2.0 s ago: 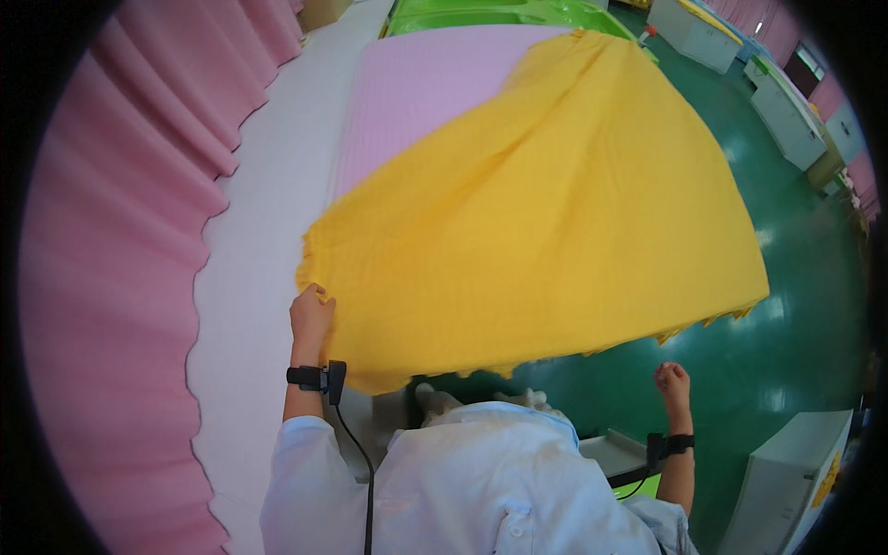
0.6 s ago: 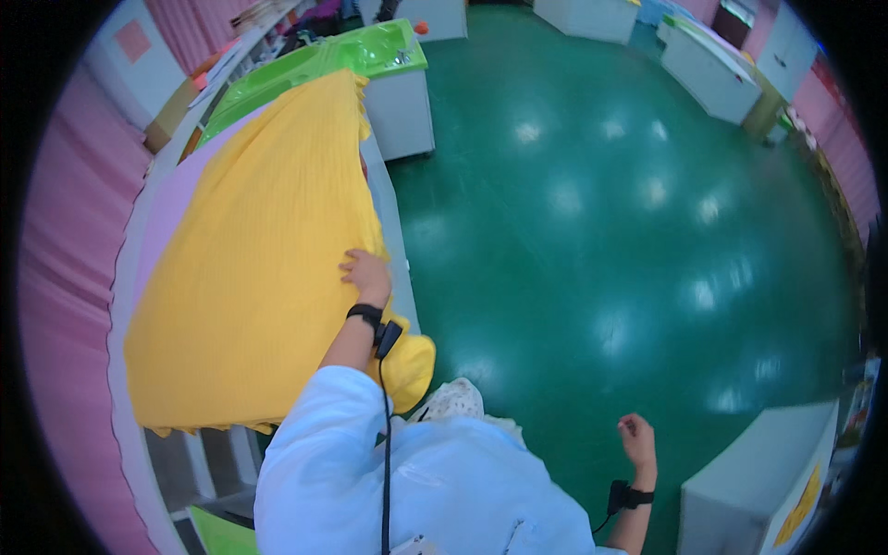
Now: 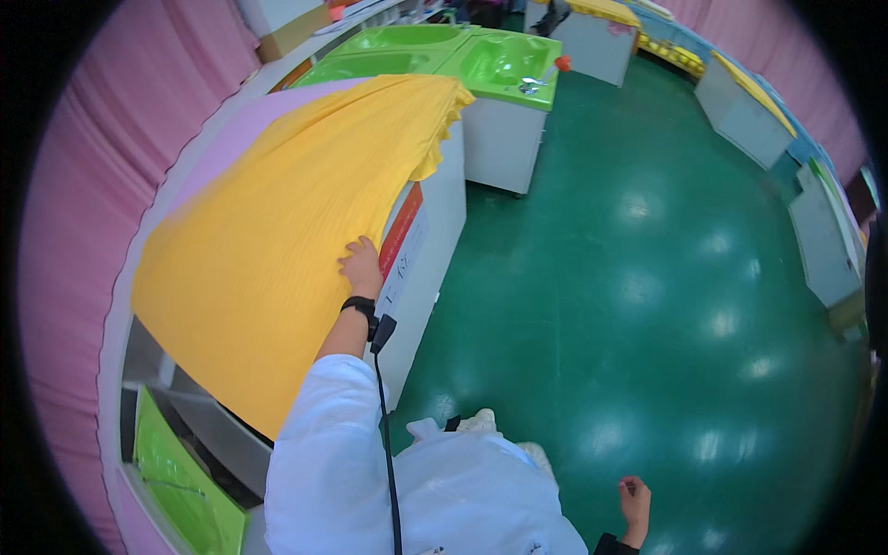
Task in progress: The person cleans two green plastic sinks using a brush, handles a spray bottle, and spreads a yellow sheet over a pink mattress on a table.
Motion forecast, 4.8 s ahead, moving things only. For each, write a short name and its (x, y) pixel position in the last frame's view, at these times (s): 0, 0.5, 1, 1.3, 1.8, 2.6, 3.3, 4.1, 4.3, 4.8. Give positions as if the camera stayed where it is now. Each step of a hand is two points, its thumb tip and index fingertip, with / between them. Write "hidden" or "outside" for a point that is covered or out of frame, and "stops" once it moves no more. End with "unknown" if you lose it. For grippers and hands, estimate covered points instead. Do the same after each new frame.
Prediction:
yellow ruffled sheet: (284, 215) (284, 215) (284, 215) (321, 219) (340, 189) (334, 197) (352, 251) (341, 200) (337, 217) (336, 244)
pink mattress: (243, 132) (243, 132) (243, 132) (249, 135) (281, 107) (271, 119) (328, 102) (308, 172) (310, 187) (321, 190)
left hand: (363, 262)/(358, 245) (352, 272)/(357, 274) (350, 335)/(345, 335) (338, 376)/(334, 368) (374, 297)/(375, 293) (377, 311)/(363, 307) (449, 264)/(443, 273) (462, 242)/(447, 267) (461, 280)/(446, 299) (473, 310)/(472, 328)
right hand: (620, 486)/(621, 484) (661, 283)/(660, 282) (598, 187)/(597, 187) (535, 132)/(534, 132) (458, 98)/(454, 92) (438, 100)/(431, 102) (482, 127)/(480, 127) (427, 102)/(420, 103) (435, 101)/(429, 101) (448, 98)/(444, 98)

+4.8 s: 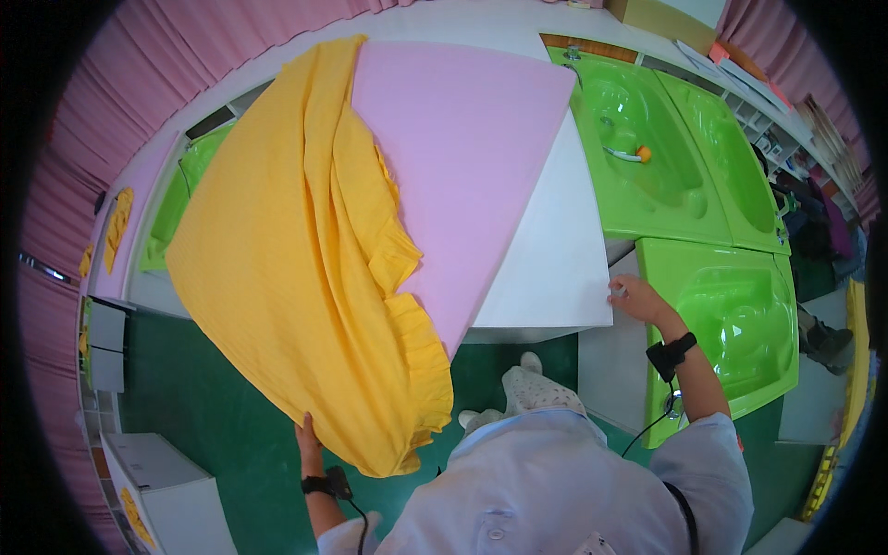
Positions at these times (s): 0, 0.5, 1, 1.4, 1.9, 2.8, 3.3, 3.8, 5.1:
yellow ruffled sheet: (305, 271) (288, 241) (280, 225) (268, 214) (274, 199) (284, 156) (296, 150) (363, 214) (392, 220)
pink mattress: (455, 173) (441, 153) (442, 172) (434, 144) (447, 182) (420, 250) (436, 257) (436, 257) (590, 238)
left hand: (304, 421)/(303, 418) (347, 473)/(361, 470) (324, 504)/(321, 516) (319, 498)/(335, 496) (281, 484)/(268, 482) (268, 283)/(259, 266) (325, 222)/(324, 219) (524, 361)/(530, 350) (543, 396)/(540, 388)
right hand: (607, 293)/(611, 284) (573, 182)/(577, 164) (571, 119)/(584, 112) (582, 109)/(595, 105) (633, 189)/(643, 176) (618, 398)/(623, 394) (633, 457)/(637, 454) (622, 381)/(623, 374) (559, 281)/(531, 282)

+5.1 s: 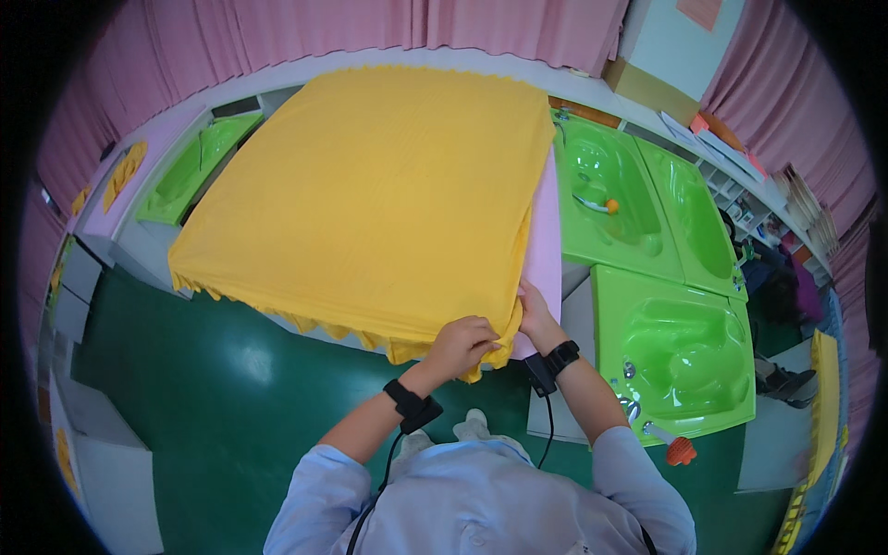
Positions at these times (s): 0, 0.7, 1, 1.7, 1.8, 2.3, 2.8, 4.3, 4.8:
yellow ruffled sheet: (386, 215) (413, 218) (417, 218) (426, 221) (422, 221) (423, 222) (413, 220) (412, 207) (421, 208)
pink mattress: (545, 250) (539, 363) hidden hidden hidden hidden hidden hidden hidden
left hand: (490, 350)/(488, 343) (461, 358)/(454, 355) (460, 359)/(457, 353) (458, 344)/(495, 332) (457, 344)/(494, 333) (458, 343)/(487, 326) (335, 337)/(322, 336) (283, 348)/(291, 341) (279, 350)/(287, 345)
right hand: (513, 274)/(491, 275) (550, 328)/(546, 319) (553, 361)/(546, 345) (550, 370)/(547, 364) (548, 371)/(543, 364) (540, 369)/(537, 361) (564, 341)/(551, 337) (572, 249)/(556, 242) (610, 272)/(602, 269)

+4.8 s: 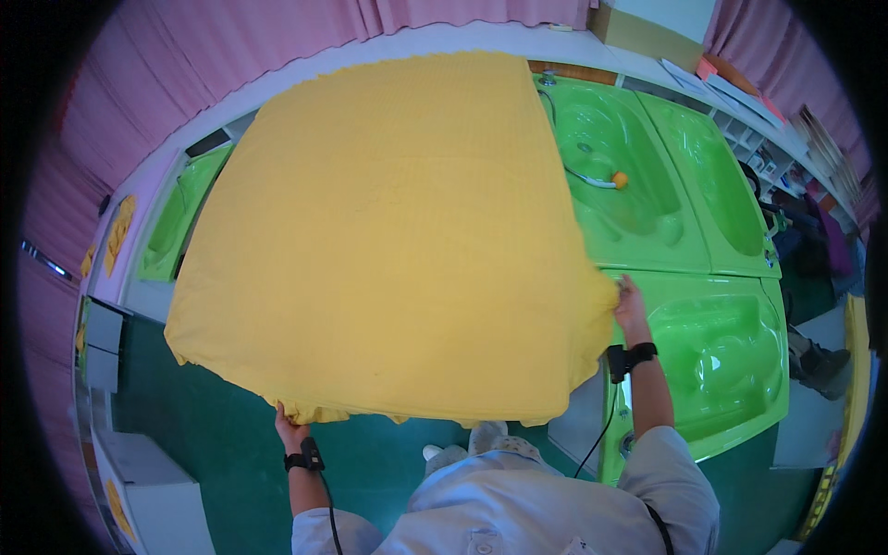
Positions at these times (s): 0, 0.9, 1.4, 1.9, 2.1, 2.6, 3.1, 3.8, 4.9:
yellow ruffled sheet: (391, 236) (386, 244) (397, 242) (392, 256) (384, 252) (380, 244) (371, 237) (360, 232) (351, 186)
left hand: (277, 402)/(284, 393) (293, 422)/(300, 413) (300, 411)/(307, 401) (312, 399)/(314, 393) (316, 397)/(317, 394) (246, 383)/(244, 381) (236, 341)/(227, 348) (245, 335)/(236, 343) (150, 392)/(143, 384)
right hand: (626, 278)/(618, 272) (574, 218)/(560, 217) (634, 243)/(627, 228) (561, 352)/(542, 358) (570, 380)/(567, 375) (560, 385)/(585, 354) (576, 343)/(587, 333) (565, 326)/(578, 316) (184, 311)/(182, 295)

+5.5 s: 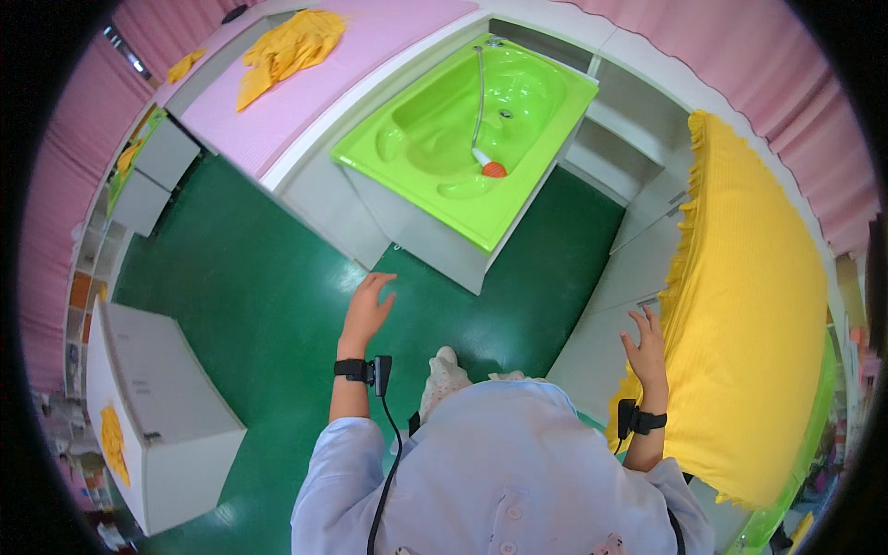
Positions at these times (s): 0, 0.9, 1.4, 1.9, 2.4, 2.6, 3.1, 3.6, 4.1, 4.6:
orange cartoon shower head: (491, 168) (491, 168) (487, 192) (493, 136) (515, 9) outside (486, 8) (478, 21) (473, 23) (484, 21)
left hand: (392, 298)/(393, 279) (471, 169)/(479, 162) (476, 189)/(484, 181) (476, 144)/(479, 136) (504, 26)/(490, 17) (494, 12)/(482, 6) (481, 30)/(476, 27) (474, 39)/(466, 42) (473, 43)/(465, 47) (486, 63)/(471, 56)
right hand: (625, 336)/(634, 314) (679, 272)/(689, 261) (667, 198)/(668, 188) (634, 139)/(631, 133) (636, 101)/(632, 97) (629, 91)/(625, 87) (617, 75)/(613, 72) (598, 59)/(594, 57) (594, 56)/(589, 55) (569, 41)/(554, 26)

